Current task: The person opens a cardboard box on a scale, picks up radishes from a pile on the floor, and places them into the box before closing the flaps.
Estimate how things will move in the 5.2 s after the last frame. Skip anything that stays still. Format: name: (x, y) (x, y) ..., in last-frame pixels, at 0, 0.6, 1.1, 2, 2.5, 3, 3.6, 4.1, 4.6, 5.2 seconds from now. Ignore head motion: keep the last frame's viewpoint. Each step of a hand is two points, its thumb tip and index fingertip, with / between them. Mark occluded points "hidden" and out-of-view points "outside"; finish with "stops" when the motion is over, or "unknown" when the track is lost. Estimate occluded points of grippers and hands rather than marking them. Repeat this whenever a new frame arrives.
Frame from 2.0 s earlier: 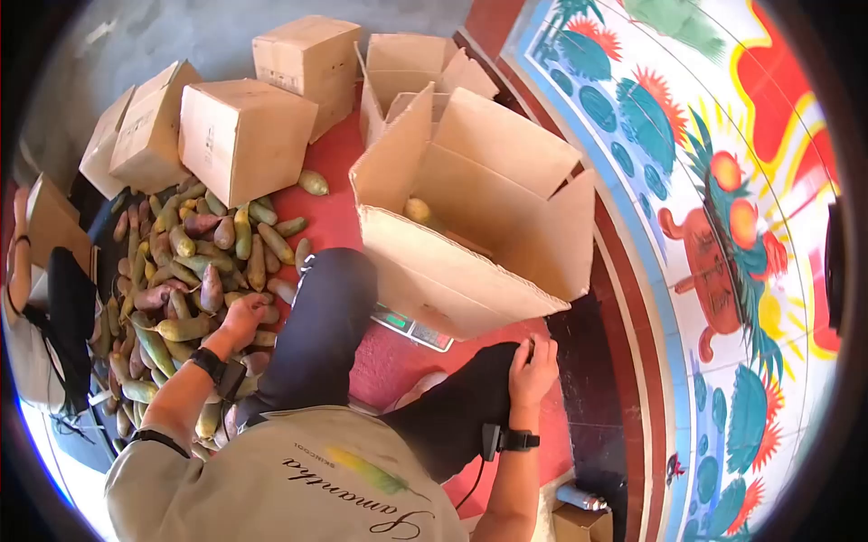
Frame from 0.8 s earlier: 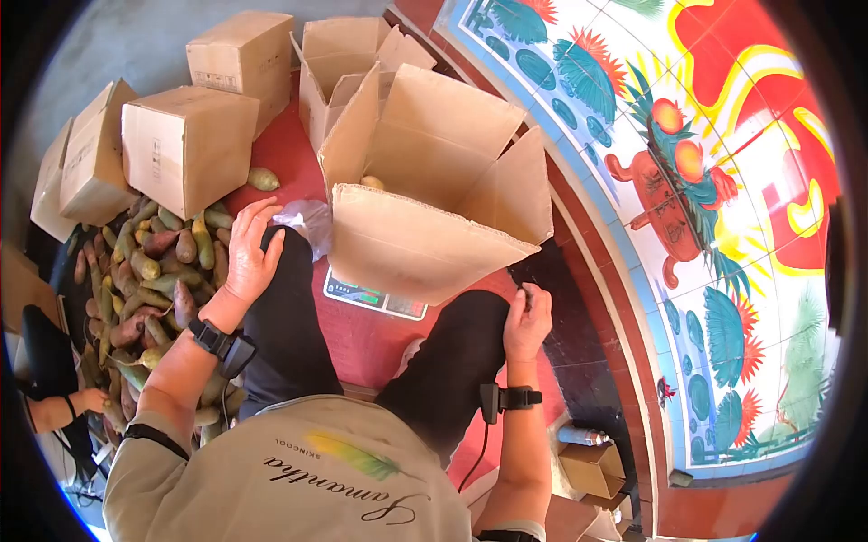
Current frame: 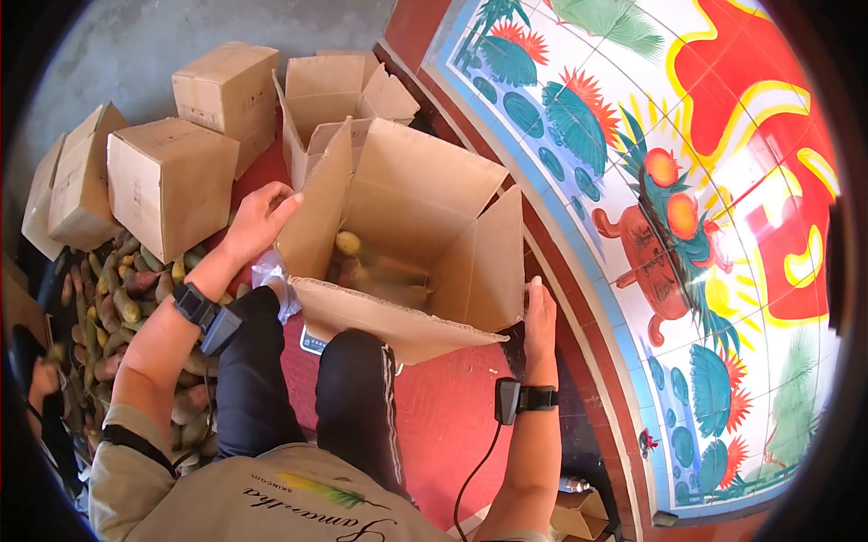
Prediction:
open cardboard box with radishes: (400, 244) (395, 244) (427, 263) (534, 431) (519, 465) (526, 472) stops
open cardboard box with torn flap: hidden hidden hidden outside outside outside outside outside outside (648, 540)
left hand: (297, 197)/(292, 201) (308, 201)/(294, 212) (335, 220)/(321, 223) (535, 382)/(523, 372) (529, 421)/(517, 418) (516, 453)/(502, 447) (389, 280)/(381, 287) (357, 290)/(351, 298) (352, 289)/(347, 297) (359, 297)/(351, 304)
right hand: (534, 279)/(521, 292) (503, 270)/(503, 283) (525, 350)/(520, 362) (566, 519)/(558, 530) (549, 522)/(546, 532) (571, 521)/(568, 529) outside outside outside outside

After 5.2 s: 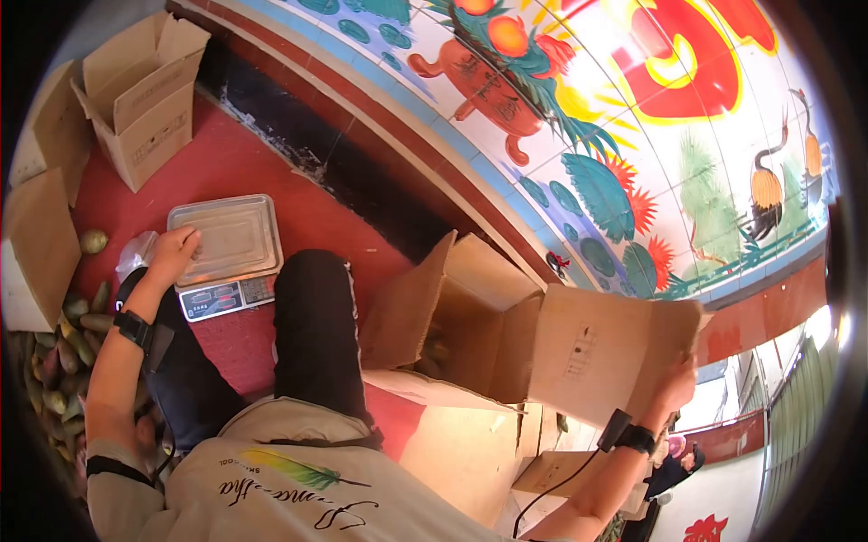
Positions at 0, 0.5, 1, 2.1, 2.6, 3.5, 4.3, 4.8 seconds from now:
open cardboard box with torn flap: (610, 355) (598, 248) (380, 105) (195, 129) (206, 145) (202, 157) (205, 150) (210, 154)
left hand: (196, 234)/(194, 246) (192, 241)/(189, 253) (154, 238)/(155, 243) (201, 272)/(188, 242) (187, 290)/(182, 283) (170, 293)/(165, 285) (184, 289)/(174, 278) (188, 298)/(181, 277)
right hand: (681, 353)/(684, 359) (756, 247)/(768, 248) outside (221, 107)/(215, 97) (209, 212)/(201, 193) (269, 204)/(270, 189) (279, 202)/(279, 185) (326, 214)/(346, 180)

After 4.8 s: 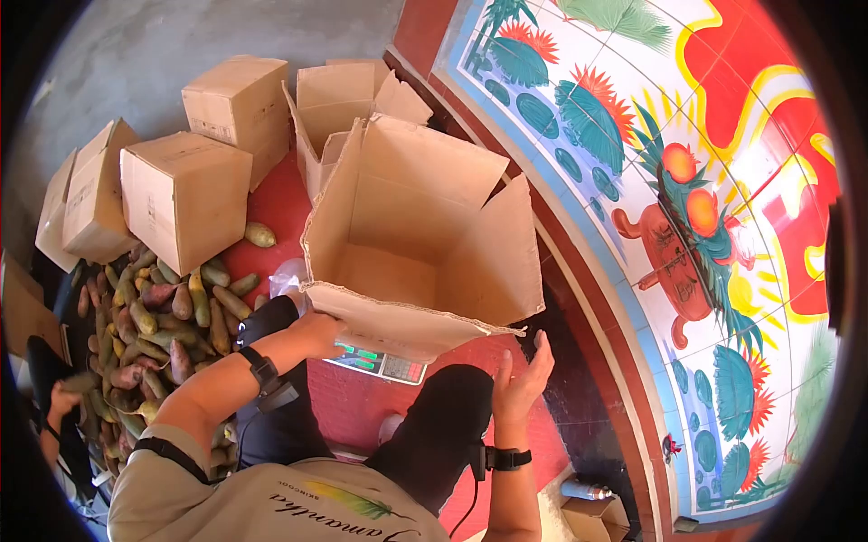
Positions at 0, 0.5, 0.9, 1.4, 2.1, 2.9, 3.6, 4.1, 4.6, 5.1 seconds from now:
right hand: (508, 355)/(540, 335) (474, 357)/(495, 336) stops

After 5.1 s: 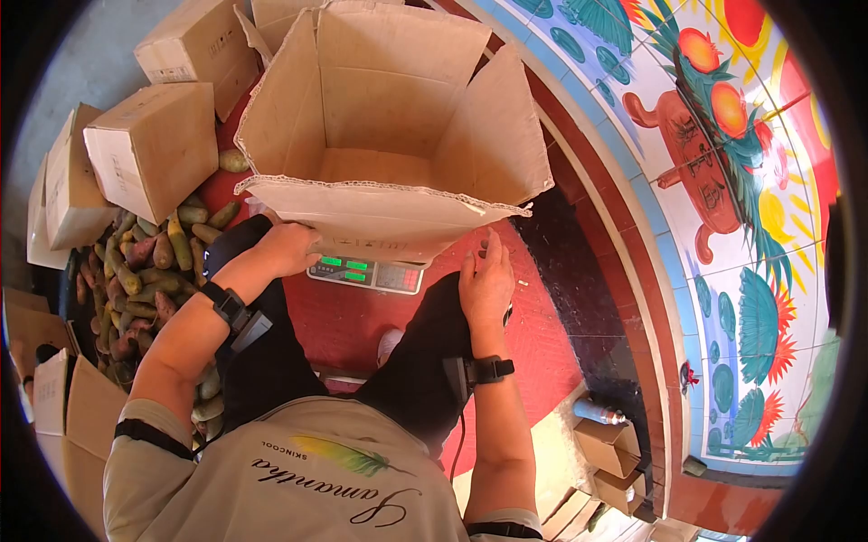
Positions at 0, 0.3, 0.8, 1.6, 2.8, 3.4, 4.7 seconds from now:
left hand: (317, 258)/(311, 245) (316, 258)/(310, 245) (313, 259)/(310, 245) (309, 260)/(306, 251) (247, 217)/(252, 210) (250, 295)/(249, 292) (271, 306)/(267, 305)
right hand: (471, 255)/(492, 230) (472, 255)/(493, 231) (474, 255)/(492, 234) (477, 254)/(493, 233) (476, 254)/(490, 236) (475, 256)/(486, 238) (467, 259)/(475, 251)

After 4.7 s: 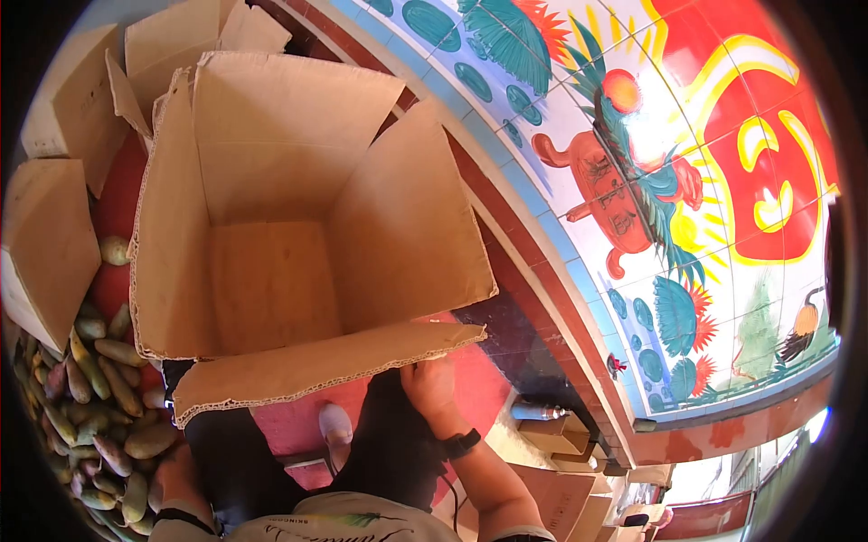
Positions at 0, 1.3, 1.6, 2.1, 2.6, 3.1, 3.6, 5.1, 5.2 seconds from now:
green and yellow radish with long root: hidden (157, 447) (104, 402) (258, 493) (360, 498) (499, 358) (376, 304) hidden hidden
left hand: (199, 409)/(194, 408) (160, 457)/(149, 449) (114, 457)/(99, 431) outside/(226, 494) (317, 509)/(313, 469) (217, 422)/(152, 394) (209, 365)/(179, 336) (220, 371)/(186, 343) (218, 372)/(185, 346)
right hand: (404, 352)/(410, 342) (415, 353)/(421, 337) (419, 357)/(425, 340) (417, 456)/(419, 422) (461, 480)/(433, 480) (572, 357)/(539, 343) (389, 286)/(386, 289) (421, 354)/(431, 337) (424, 350)/(433, 337)

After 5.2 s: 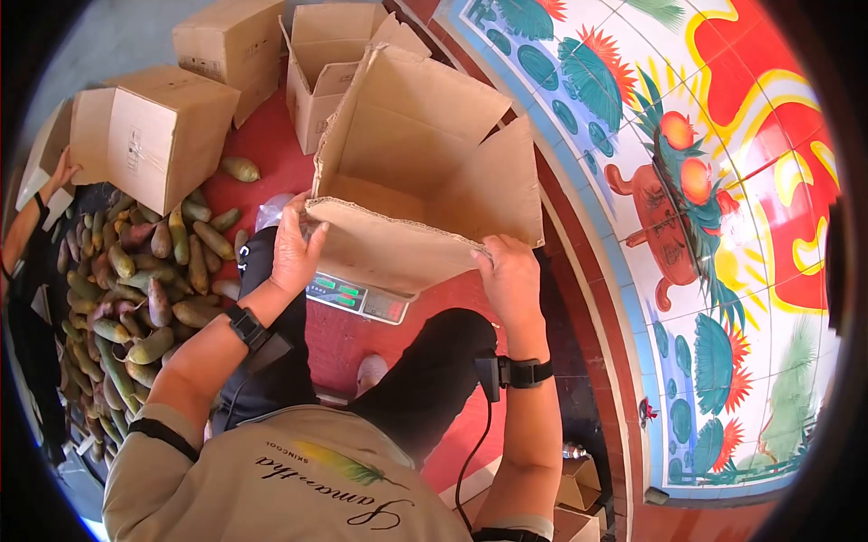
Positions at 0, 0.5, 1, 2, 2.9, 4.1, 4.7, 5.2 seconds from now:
left hand: (324, 226)/(312, 195) (321, 226)/(310, 197) (320, 226)/(301, 191) (319, 228)/(298, 196) (299, 230)/(274, 191) (188, 337)/(174, 320) (188, 368)/(173, 350) (193, 343)/(180, 326)
right hand: (477, 255)/(487, 246) (480, 252)/(489, 251) (503, 270)/(520, 249) (471, 299)/(486, 283) stops

